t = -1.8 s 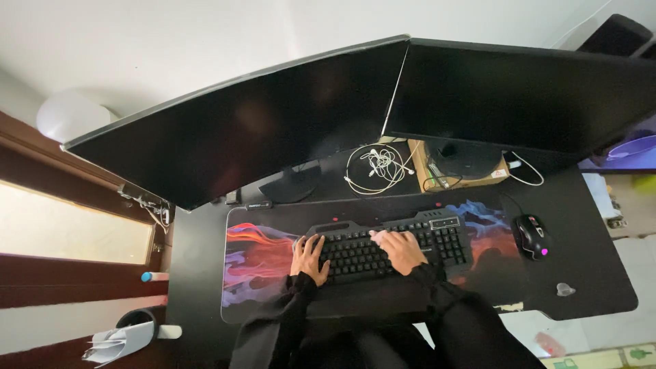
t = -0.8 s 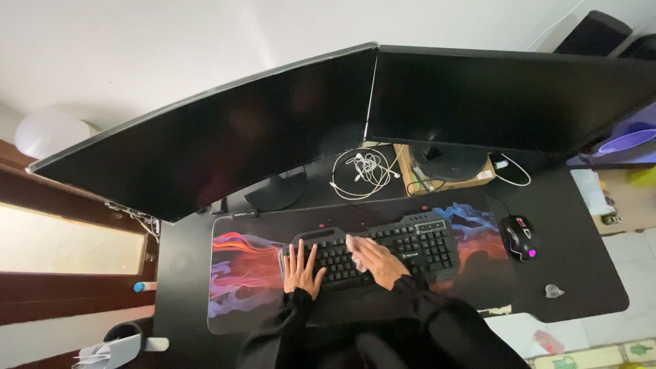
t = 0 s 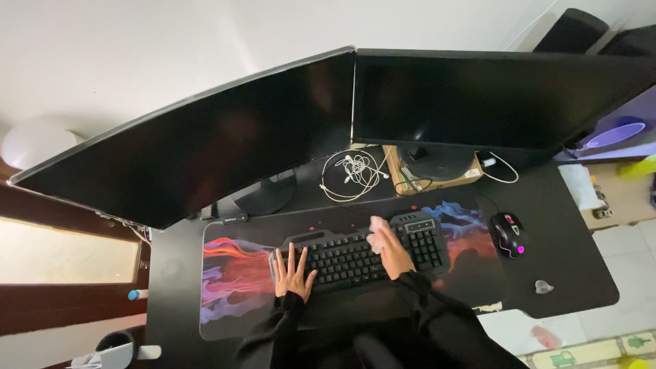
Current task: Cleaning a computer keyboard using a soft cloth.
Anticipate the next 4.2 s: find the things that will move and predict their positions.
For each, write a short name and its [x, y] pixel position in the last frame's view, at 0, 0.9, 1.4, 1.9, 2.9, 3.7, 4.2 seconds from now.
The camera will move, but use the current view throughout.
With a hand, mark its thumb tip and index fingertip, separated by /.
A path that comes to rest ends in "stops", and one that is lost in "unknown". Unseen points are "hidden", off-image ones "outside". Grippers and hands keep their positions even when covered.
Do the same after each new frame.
small pink cloth: [377, 234] [390, 234] [395, 251] [410, 240] [427, 246] [411, 229] [396, 220]
left hand: [316, 270]/[304, 246] [349, 273]/[335, 238] [349, 272]/[335, 239] [348, 271]/[334, 239] [349, 271]/[334, 239] [341, 268]/[334, 246] [336, 268]/[335, 250]
right hand: [381, 246]/[377, 228] [400, 248]/[389, 233] [406, 263]/[398, 247] [426, 252]/[415, 237] [433, 254]/[431, 248] [414, 240]/[415, 231] [396, 227]/[397, 222]

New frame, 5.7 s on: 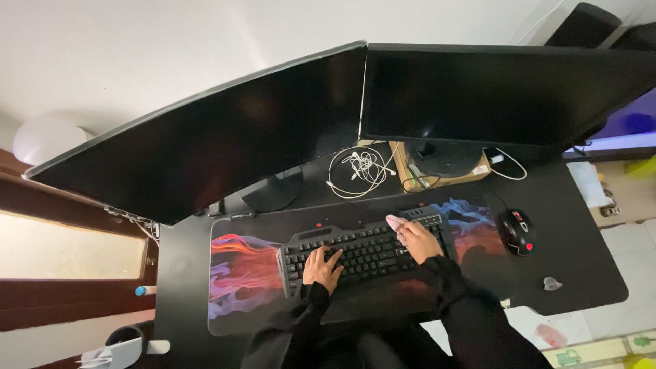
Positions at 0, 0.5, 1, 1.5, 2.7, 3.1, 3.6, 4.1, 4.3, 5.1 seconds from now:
small pink cloth: [397, 225] [401, 228] [402, 236] [409, 252] [380, 232] [378, 241] [361, 237] [341, 240] [343, 239] [321, 239]
left hand: [341, 267]/[340, 249] [341, 266]/[340, 248] [342, 266]/[340, 249] [341, 266]/[341, 248] [329, 275]/[330, 260] [330, 277]/[332, 259] [329, 277]/[332, 259] [328, 277]/[331, 261] stops
right hand: [399, 234]/[395, 226] [406, 234]/[404, 228] [407, 244]/[405, 240] [409, 261]/[413, 257] [386, 236]/[382, 233] [381, 230]/[383, 224] [364, 228]/[360, 224] [346, 244]/[339, 240] [346, 235]/[340, 230] [321, 233]/[316, 233]

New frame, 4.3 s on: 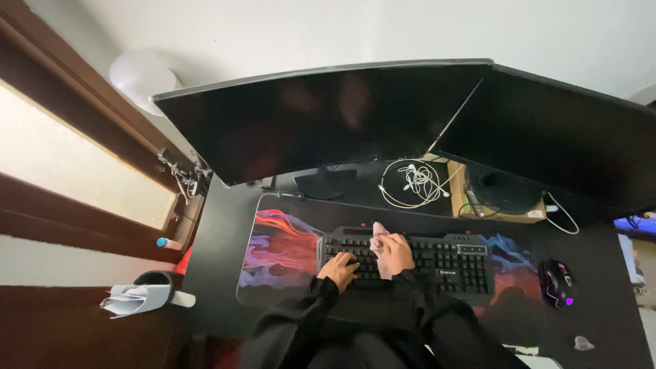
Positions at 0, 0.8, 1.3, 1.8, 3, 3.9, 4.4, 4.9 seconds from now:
small pink cloth: [379, 246] [361, 240] [330, 232] [361, 245] [380, 272] [358, 273] [347, 244] [351, 265]
left hand: [355, 278]/[360, 264] [357, 277]/[360, 262] [355, 275]/[358, 269] [354, 277]/[361, 264] [372, 278]/[375, 256] [348, 280]/[347, 270] [336, 243]/[333, 231] [341, 272]/[337, 257]
right hand: [383, 243]/[379, 236] [362, 235]/[357, 233] [331, 242]/[326, 236] [364, 259]/[363, 245] [404, 266]/[402, 253] [413, 273]/[409, 260] stops

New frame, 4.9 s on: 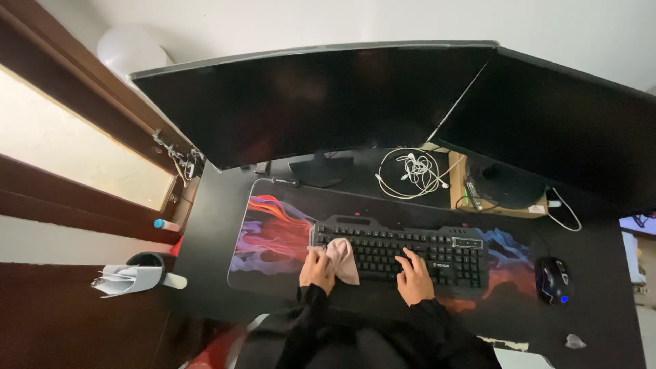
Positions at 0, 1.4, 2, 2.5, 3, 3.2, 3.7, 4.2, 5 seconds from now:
small pink cloth: [341, 258] [347, 254] [374, 268] [377, 251] [370, 247] [364, 246] [349, 242] [335, 247] [343, 242]
left hand: [332, 265]/[328, 250] [337, 248]/[332, 234] [370, 270]/[371, 248] [328, 252]/[331, 237] [329, 253]/[332, 238] [328, 253]/[332, 237] [328, 255]/[332, 238] [326, 256]/[335, 242] [325, 251]/[330, 239]
right hand: [403, 270]/[399, 257] [403, 272]/[399, 258] [379, 286]/[372, 257] [382, 262]/[377, 245] [364, 256]/[364, 242] [364, 255]/[356, 240] [350, 246]/[346, 240] [338, 256]/[334, 248] [345, 246]/[342, 242]

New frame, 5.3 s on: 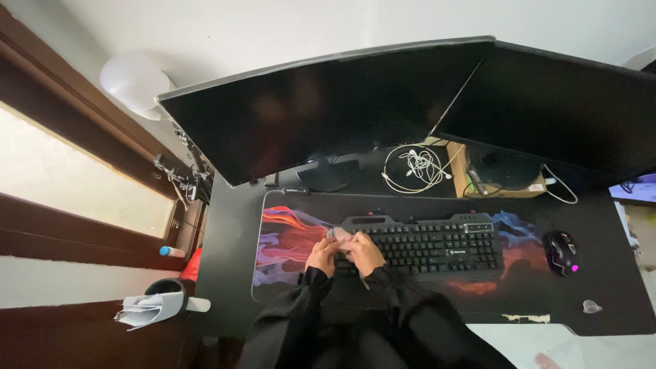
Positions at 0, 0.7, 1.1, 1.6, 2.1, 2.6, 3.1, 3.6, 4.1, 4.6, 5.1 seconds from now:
small pink cloth: [344, 241] [379, 259] [358, 259] [422, 265] [418, 251] [407, 244] [414, 229] [372, 219] [354, 227] [378, 232] [347, 223]
left hand: [333, 253]/[341, 240] [340, 255]/[341, 240] [342, 260]/[343, 243] [341, 260]/[342, 243] [340, 260]/[340, 244] [339, 248]/[338, 245] [342, 238]/[337, 226] [343, 239]/[340, 229] [340, 239]/[342, 231] [341, 239]/[339, 228] [329, 239]/[326, 221]
right hand: [348, 250]/[343, 246] [379, 268]/[372, 263] [357, 278]/[352, 272] [430, 274]/[424, 266] [423, 258]/[422, 247] [412, 258]/[407, 247] [410, 235]/[412, 233] [365, 231]/[363, 224] [366, 251]/[349, 231] [385, 245]/[381, 231] [339, 240]/[330, 227]

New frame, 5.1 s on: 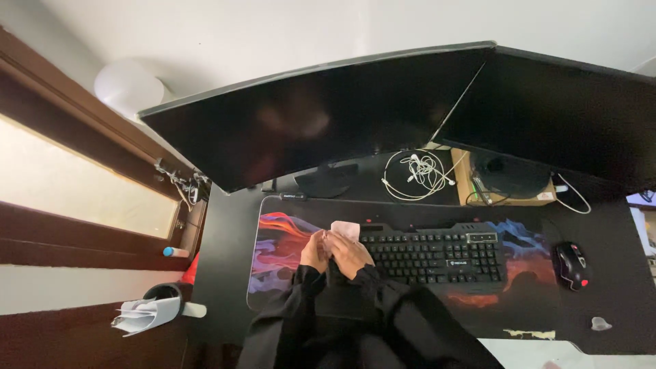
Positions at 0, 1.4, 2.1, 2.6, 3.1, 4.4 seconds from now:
small pink cloth: [343, 234] [384, 252] [389, 240] [418, 240] [438, 236] [454, 231]
left hand: [326, 248]/[324, 230] [355, 261]/[354, 238] [361, 265]/[361, 243] [366, 260]/[362, 240] [379, 259]/[375, 239] [383, 258]/[378, 236]
right hand: [335, 252]/[326, 238] [398, 271]/[386, 255] [397, 257]/[387, 242] [434, 257]/[425, 241] [442, 251]/[448, 238] [460, 237]/[449, 229]

